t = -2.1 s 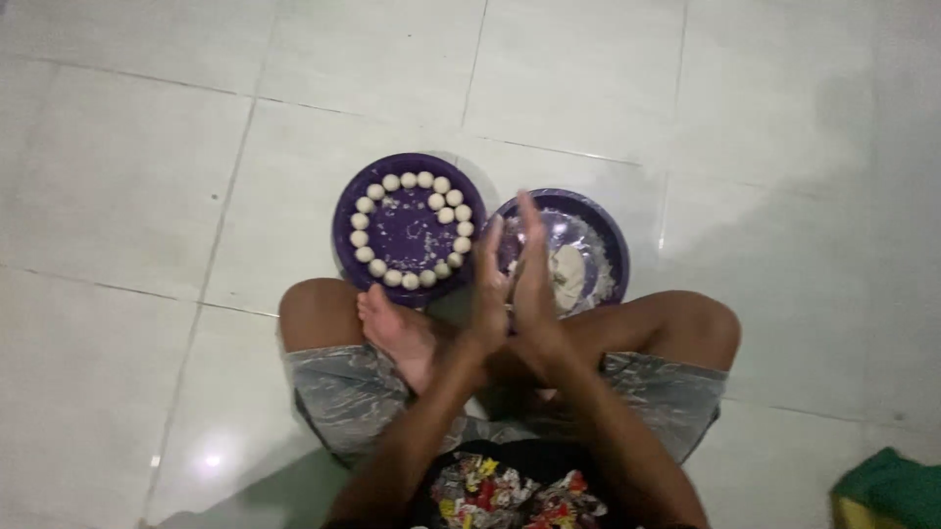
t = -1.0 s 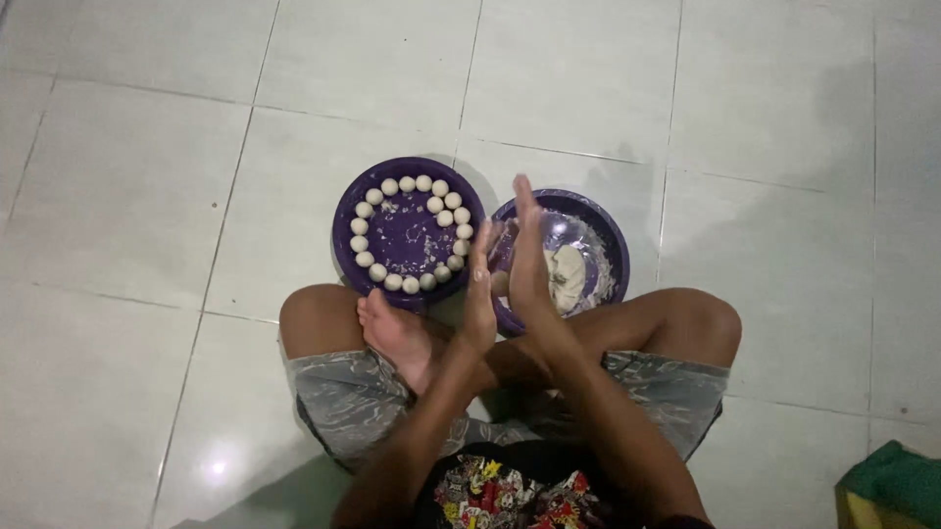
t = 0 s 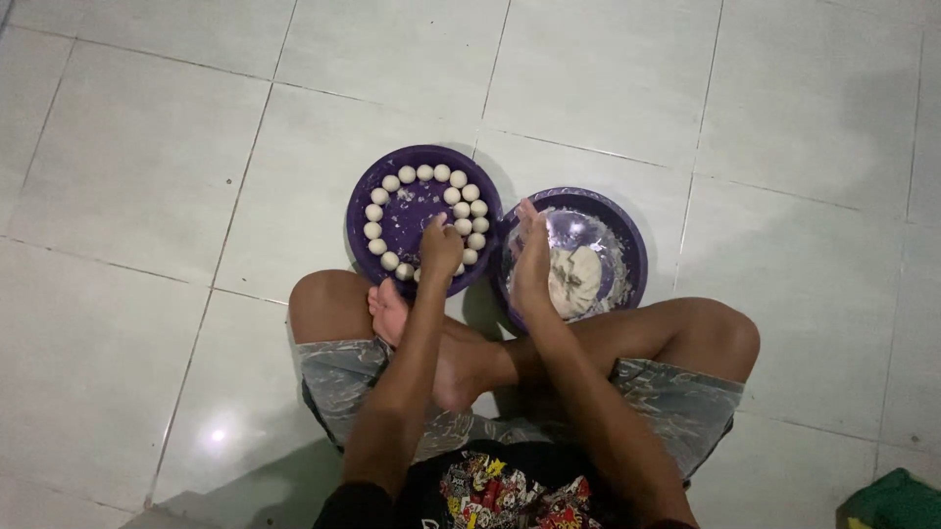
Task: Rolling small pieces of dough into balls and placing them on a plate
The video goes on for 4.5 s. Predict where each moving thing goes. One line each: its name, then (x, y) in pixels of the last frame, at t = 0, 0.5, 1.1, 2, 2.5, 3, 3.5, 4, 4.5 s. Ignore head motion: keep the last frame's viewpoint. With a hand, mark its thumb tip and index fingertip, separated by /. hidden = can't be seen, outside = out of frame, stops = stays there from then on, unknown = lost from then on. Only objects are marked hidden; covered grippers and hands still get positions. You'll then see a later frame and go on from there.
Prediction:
small white dough ball: hidden hidden hidden hidden (542, 225) (536, 258) (530, 236) hidden hidden
left hand: (448, 227)/(445, 214) (478, 270)/(479, 258) (522, 282)/(522, 261) (526, 260)/(527, 267) (544, 264)/(539, 260) (535, 260)/(531, 258) (523, 244)/(531, 217) (530, 253)/(542, 215) (510, 211)/(503, 175)
right hand: (547, 216)/(528, 199) (508, 262)/(504, 256) (544, 264)/(547, 261) (552, 272)/(553, 273) (543, 233)/(544, 227) (548, 260)/(547, 261) (533, 212)/(528, 219) (536, 201)/(522, 211) (507, 226)/(501, 223)

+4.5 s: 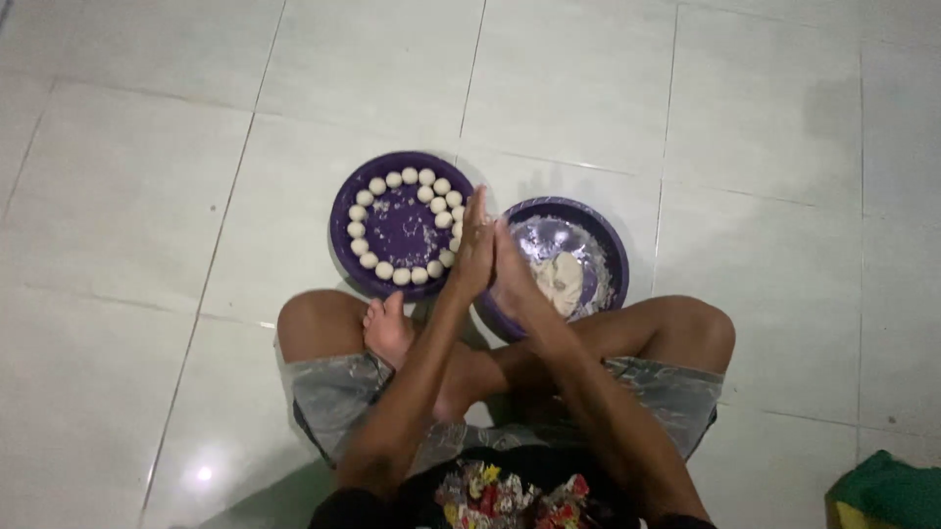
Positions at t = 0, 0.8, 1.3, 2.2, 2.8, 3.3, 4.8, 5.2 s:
left hand: (492, 220)/(483, 188) (497, 230)/(497, 197) (471, 227)/(477, 198) (487, 208)/(483, 178) (478, 209)/(480, 200) (473, 265)/(464, 256) (519, 217)/(503, 179) (494, 198)/(489, 157)
right hand: (490, 234)/(485, 233) (504, 212)/(484, 217) (490, 221)/(475, 215) (479, 208)/(464, 194) (495, 246)/(488, 225) (499, 288)/(502, 277) (509, 207)/(507, 178) (500, 217)/(494, 189)

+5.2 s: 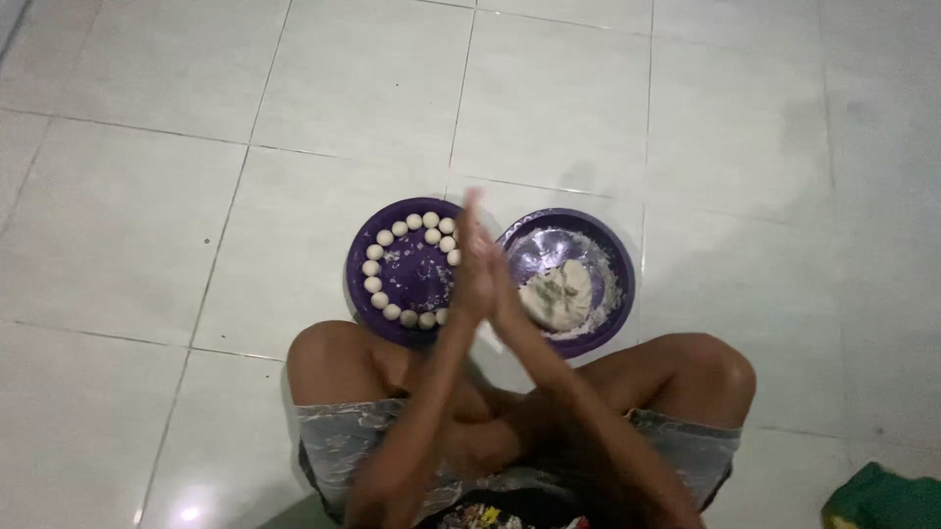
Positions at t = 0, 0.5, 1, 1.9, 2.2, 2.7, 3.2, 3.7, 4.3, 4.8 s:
left hand: (484, 235)/(479, 195) (505, 246)/(513, 214) (478, 230)/(481, 207) (489, 269)/(478, 221) (487, 268)/(469, 220) (469, 264)/(457, 212) (466, 284)/(459, 221) (490, 268)/(477, 220) (487, 274)/(487, 231) (470, 262)/(472, 212)
right hand: (490, 252)/(484, 224) (503, 249)/(491, 223) (502, 255)/(487, 229) (529, 234)/(505, 206) (538, 233)/(512, 202) (508, 262)/(487, 232) (543, 232)/(510, 206) (525, 257)/(497, 227) (509, 266)/(485, 242) (541, 244)/(506, 220)

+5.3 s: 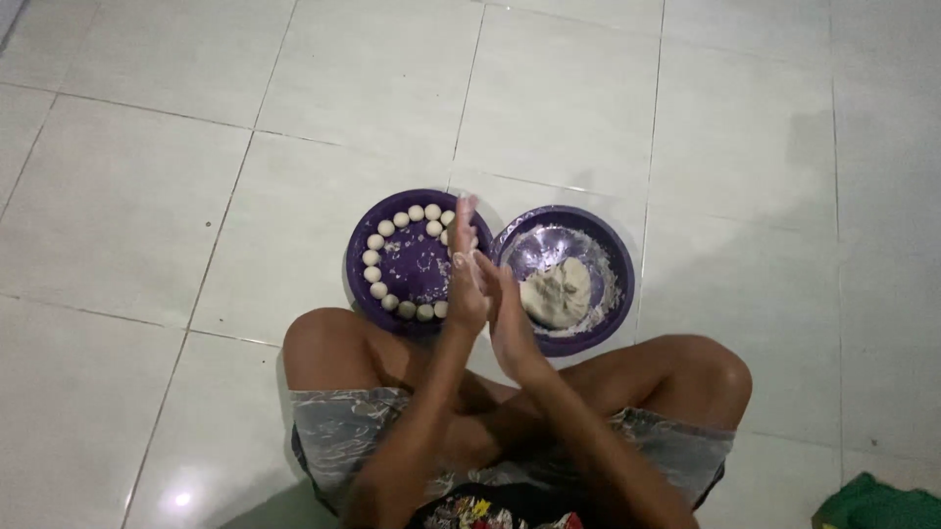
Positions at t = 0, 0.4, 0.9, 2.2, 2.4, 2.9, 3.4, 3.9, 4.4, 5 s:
left hand: (459, 258)/(462, 198) (473, 265)/(477, 213) (461, 263)/(466, 208) (485, 267)/(475, 228) (474, 257)/(468, 211) (478, 255)/(471, 214) (474, 232)/(468, 188) (484, 248)/(476, 204) (484, 248)/(478, 203) (486, 257)/(483, 211)
right hand: (511, 257)/(484, 236) (501, 267)/(481, 244) (553, 234)/(517, 201) (520, 246)/(506, 218) (504, 256)/(488, 231) (528, 228)/(510, 204) (505, 230)/(490, 217) (521, 230)/(506, 208) (526, 236)/(509, 213) (521, 249)/(500, 226)

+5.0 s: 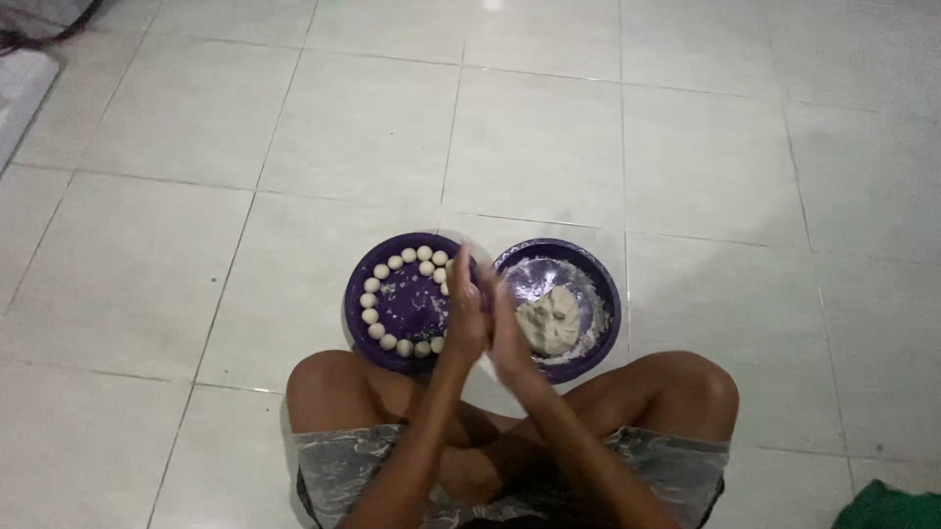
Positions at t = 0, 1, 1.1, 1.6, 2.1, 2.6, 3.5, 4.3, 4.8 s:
small white dough ball: hidden (492, 312) (491, 312) (485, 319) (480, 325) (445, 301) (456, 300) stops
left hand: (477, 289)/(472, 247) (476, 290)/(479, 251) (478, 288)/(481, 248) (477, 284)/(479, 242) (443, 279)/(444, 248) (450, 303)/(448, 286) (511, 315)/(512, 299) (523, 327)/(523, 323) (522, 324)/(524, 312)
right hand: (508, 279)/(488, 261) (525, 259)/(499, 234) (522, 260)/(495, 237) (491, 288)/(473, 289) (483, 306)/(469, 303) (485, 294)/(482, 285) (549, 313)/(546, 303) (539, 325)/(540, 314) (534, 325)/(532, 305)

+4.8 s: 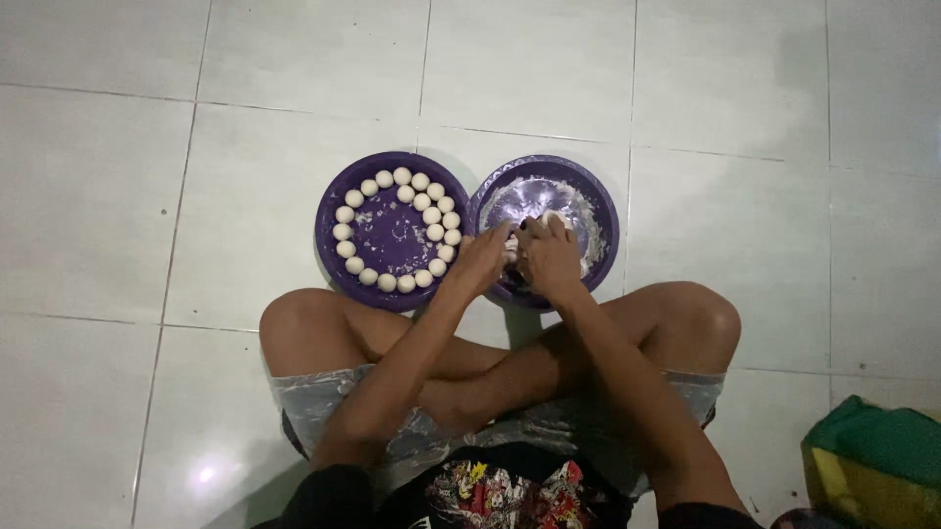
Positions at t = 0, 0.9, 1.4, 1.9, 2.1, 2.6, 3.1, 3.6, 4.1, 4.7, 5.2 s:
small piece of white dough: (510, 247) (486, 217) (485, 224) (493, 226) (491, 230) (488, 205) (491, 213) (493, 220) (503, 226) hidden hidden
left hand: (507, 253)/(509, 241) (479, 220)/(492, 210) (483, 234)/(490, 221) (484, 227)/(497, 215) (490, 227)/(496, 222) (507, 223)/(506, 192) (486, 198)/(467, 172) (497, 216)/(503, 214) (503, 223)/(503, 220) (503, 193)/(486, 159) (510, 210)/(485, 159)
right hand: (520, 254)/(518, 233) (509, 270)/(517, 225) (520, 247)/(526, 256) (505, 238)/(510, 203) (502, 240)/(503, 208) (499, 201)/(476, 208) (495, 213)/(488, 203) (515, 210)/(511, 215) (526, 213)/(525, 198) (519, 174)/(508, 183) (503, 219)/(490, 183)

